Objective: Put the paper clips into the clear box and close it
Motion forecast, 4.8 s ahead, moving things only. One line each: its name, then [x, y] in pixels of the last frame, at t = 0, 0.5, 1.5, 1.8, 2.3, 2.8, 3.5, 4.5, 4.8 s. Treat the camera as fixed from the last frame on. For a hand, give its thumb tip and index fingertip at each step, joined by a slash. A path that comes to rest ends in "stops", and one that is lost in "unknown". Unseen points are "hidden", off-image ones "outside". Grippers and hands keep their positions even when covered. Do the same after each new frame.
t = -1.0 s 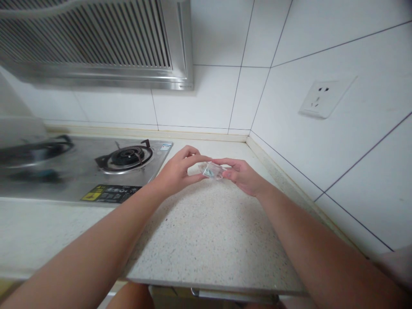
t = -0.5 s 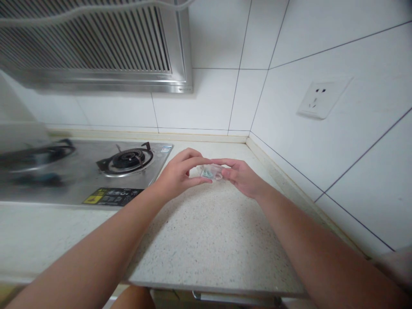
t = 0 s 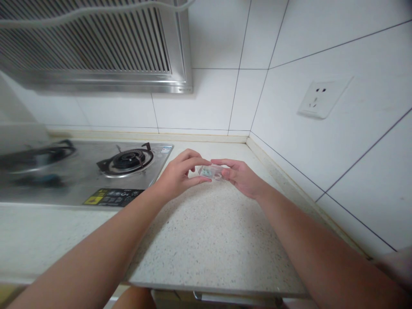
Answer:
small clear plastic box of paper clips: [210, 172] [209, 165] [212, 163] [212, 163] [211, 164] [210, 160] [211, 164] [208, 167] [212, 171]
left hand: [209, 181]/[211, 165] [204, 171]/[205, 160] [203, 171]/[202, 159] [202, 170]/[202, 158] [199, 166]/[201, 157] [203, 168]/[201, 150] [204, 169]/[207, 159] [204, 173]/[206, 154] [206, 174]/[207, 160]
right hand: [220, 171]/[211, 163] [220, 172]/[218, 154] [217, 169]/[219, 158] [217, 170]/[219, 157] [218, 169]/[219, 159] [223, 166]/[222, 156] [217, 171]/[218, 154] [214, 177]/[213, 159] [211, 183]/[211, 164]

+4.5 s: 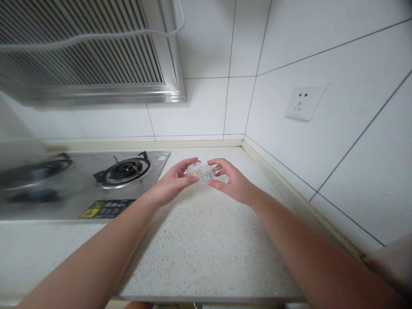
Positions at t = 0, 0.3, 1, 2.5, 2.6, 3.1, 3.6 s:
small clear plastic box of paper clips: [202, 173] [207, 177] [211, 196] [211, 202] stops
left hand: [199, 179]/[200, 160] [201, 180]/[202, 166] [202, 187]/[205, 179] [201, 186]/[204, 186] [202, 187]/[206, 187] [204, 191]/[208, 193] [203, 191]/[207, 193]
right hand: [208, 183]/[207, 165] [206, 189]/[206, 170] [212, 213]/[204, 187] [232, 225]/[233, 209] [232, 225]/[233, 209] [235, 231]/[235, 210] [237, 231]/[236, 211]

